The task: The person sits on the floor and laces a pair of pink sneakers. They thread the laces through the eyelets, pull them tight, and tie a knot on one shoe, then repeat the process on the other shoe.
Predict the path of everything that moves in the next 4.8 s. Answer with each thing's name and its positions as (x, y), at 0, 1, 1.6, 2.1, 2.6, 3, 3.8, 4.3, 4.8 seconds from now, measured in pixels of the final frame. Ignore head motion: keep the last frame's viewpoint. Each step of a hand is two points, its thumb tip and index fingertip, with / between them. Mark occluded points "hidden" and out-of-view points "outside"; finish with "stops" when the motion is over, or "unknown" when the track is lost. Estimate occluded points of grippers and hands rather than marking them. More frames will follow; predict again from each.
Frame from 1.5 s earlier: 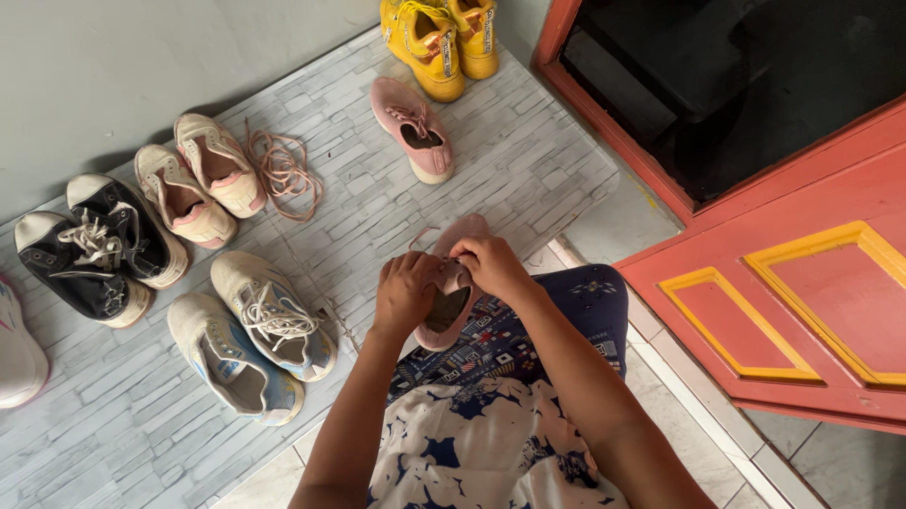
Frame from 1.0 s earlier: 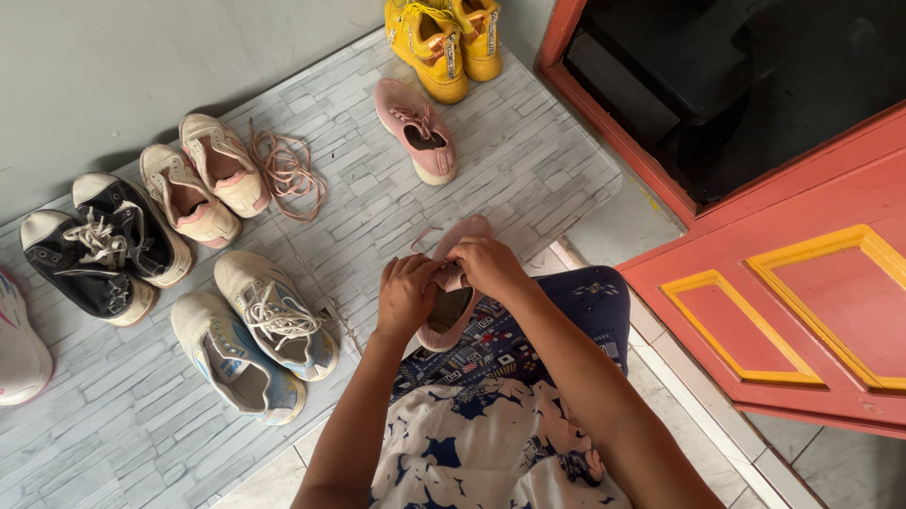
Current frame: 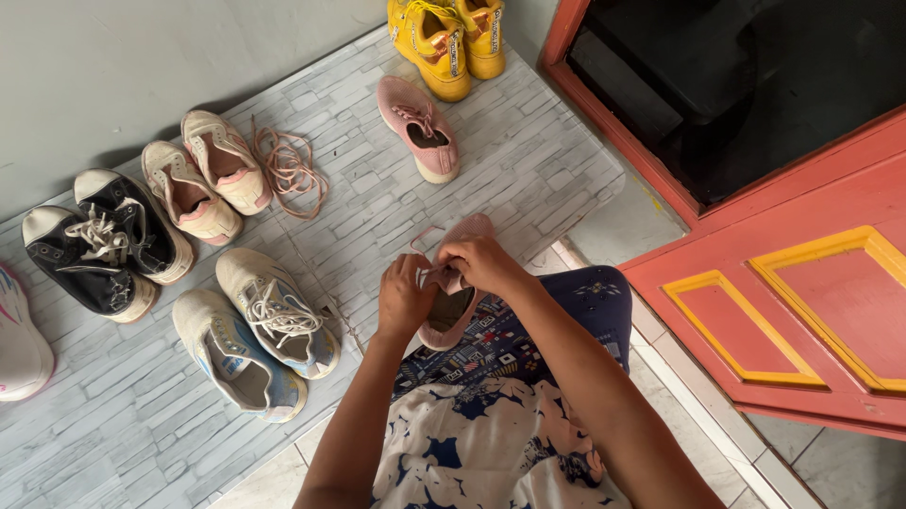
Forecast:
pink shoelace: (444, 270) (447, 270) (445, 271) (449, 262) (448, 263) (450, 269) (455, 265) (462, 259) (462, 261)
left hand: (438, 280)/(426, 265) (435, 285)/(440, 270) (434, 282)/(421, 268) (439, 280)/(438, 259) (403, 252)/(409, 251) (384, 253)/(374, 252) (417, 233)/(408, 219) (451, 237)/(458, 228) (444, 257)/(449, 234)
right hand: (449, 261)/(441, 260) (451, 264)/(448, 260) (445, 273)/(437, 269) (453, 228)/(449, 229) (471, 210)/(465, 210) (460, 232)/(453, 215) (481, 251)/(475, 241) (481, 252)/(474, 239) (489, 252)/(484, 244)

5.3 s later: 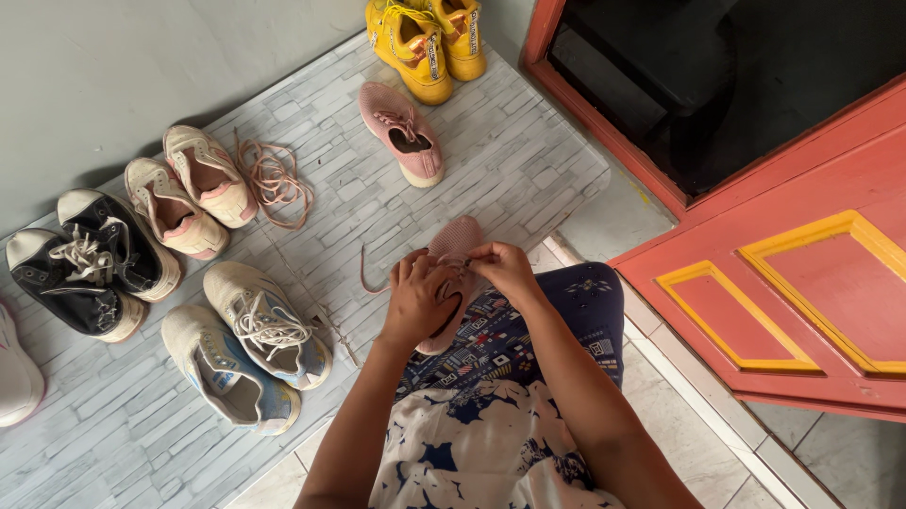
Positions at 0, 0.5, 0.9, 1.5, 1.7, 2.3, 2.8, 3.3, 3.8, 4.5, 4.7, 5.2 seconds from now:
left hand: (457, 297)/(455, 273) (456, 294)/(452, 274) (458, 294)/(456, 277) (458, 294)/(455, 278) (457, 292)/(452, 275) (456, 292)/(449, 270) (456, 291)/(447, 269) (457, 292)/(441, 249) (429, 295)/(422, 272) (413, 300)/(410, 293) (399, 289)/(397, 287) (383, 278)/(378, 275)
right hand: (471, 264)/(469, 257) (469, 268)/(466, 263) (472, 269)/(469, 266) (471, 273)/(468, 271) (472, 273)/(467, 275) (471, 291)/(464, 277) (468, 280)/(465, 273) (529, 228)/(521, 230) (507, 241)/(508, 235) (489, 287)/(489, 283) (495, 287)/(496, 283) (532, 264)/(536, 264)

